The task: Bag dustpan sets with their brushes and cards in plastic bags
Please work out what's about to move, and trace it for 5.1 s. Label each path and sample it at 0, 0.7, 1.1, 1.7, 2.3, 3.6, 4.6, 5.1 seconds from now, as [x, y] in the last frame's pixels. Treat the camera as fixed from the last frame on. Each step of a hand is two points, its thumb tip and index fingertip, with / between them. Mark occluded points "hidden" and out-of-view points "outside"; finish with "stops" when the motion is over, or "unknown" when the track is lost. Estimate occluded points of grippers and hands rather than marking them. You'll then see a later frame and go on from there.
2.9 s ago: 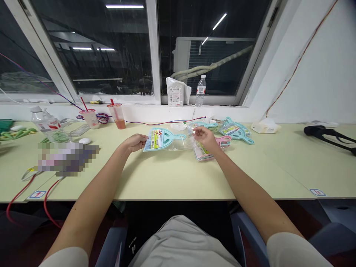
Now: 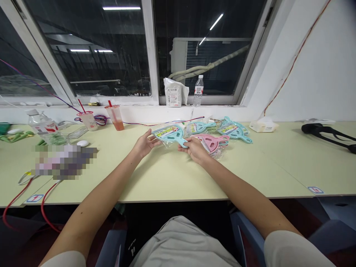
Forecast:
light blue dustpan and brush set: [171, 135] [168, 159] [168, 159] [166, 160] [168, 161] stops
yellow printed label card: [166, 132] [167, 153] [167, 153] [165, 154] [166, 154] [166, 158] stops
clear plastic bag: [172, 139] [168, 162] [168, 162] [166, 163] [168, 164] stops
left hand: [151, 129]/[155, 132] [158, 147]/[156, 146] [156, 148]/[159, 145] [154, 148]/[162, 147] [157, 151]/[164, 150] [161, 156]/[167, 158] [161, 156]/[166, 157] [157, 156]/[158, 157]
right hand: [182, 143]/[186, 140] [183, 146]/[179, 140] [179, 147]/[171, 137] [176, 148]/[171, 145] [176, 149]/[170, 148] [173, 153]/[168, 156] [172, 154]/[170, 157] [181, 152]/[179, 154]

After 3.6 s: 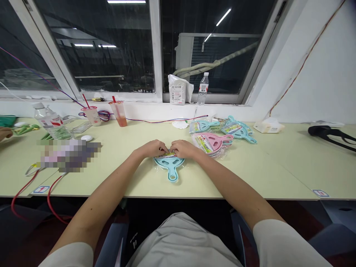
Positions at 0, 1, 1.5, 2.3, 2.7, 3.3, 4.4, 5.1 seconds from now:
light blue dustpan and brush set: [170, 162] [170, 162] [170, 161] [171, 160] [170, 160] [165, 142] [172, 135] [175, 136]
yellow printed label card: [169, 156] [169, 156] [169, 155] [170, 154] [169, 154] [159, 140] [166, 133] [168, 135]
clear plastic bag: [170, 165] [170, 165] [170, 164] [171, 163] [170, 163] [166, 144] [174, 136] [177, 138]
left hand: [164, 153]/[170, 155] [163, 153]/[169, 154] [159, 153]/[160, 154] [158, 154]/[154, 152] [157, 154]/[157, 153] [149, 145]/[149, 146] [167, 143]/[166, 145] [169, 140]/[168, 142]
right hand: [176, 151]/[171, 153] [174, 152]/[172, 154] [184, 150]/[182, 151] [185, 150]/[182, 147] unknown

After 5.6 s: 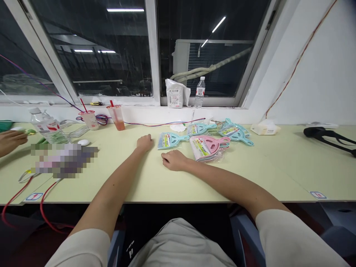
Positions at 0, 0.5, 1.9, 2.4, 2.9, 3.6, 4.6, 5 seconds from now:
left hand: [151, 140]/[151, 140] [150, 141]/[151, 141] [154, 141]/[154, 143] [164, 145]/[164, 143] [152, 147]/[158, 144] [150, 145]/[153, 144] [159, 143]/[159, 145] [160, 141]/[158, 144]
right hand: [165, 160]/[165, 161] [165, 160]/[166, 161] [165, 160]/[166, 161] [169, 151]/[167, 144] [169, 153]/[169, 149] stops

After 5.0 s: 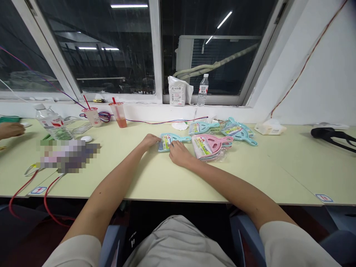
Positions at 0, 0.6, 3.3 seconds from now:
light blue dustpan and brush set: [172, 141] [170, 141] [169, 155]
clear plastic bag: [174, 140] [172, 141] [165, 156]
right hand: [171, 152]/[170, 147] [171, 152]/[171, 148] [167, 170]/[166, 169]

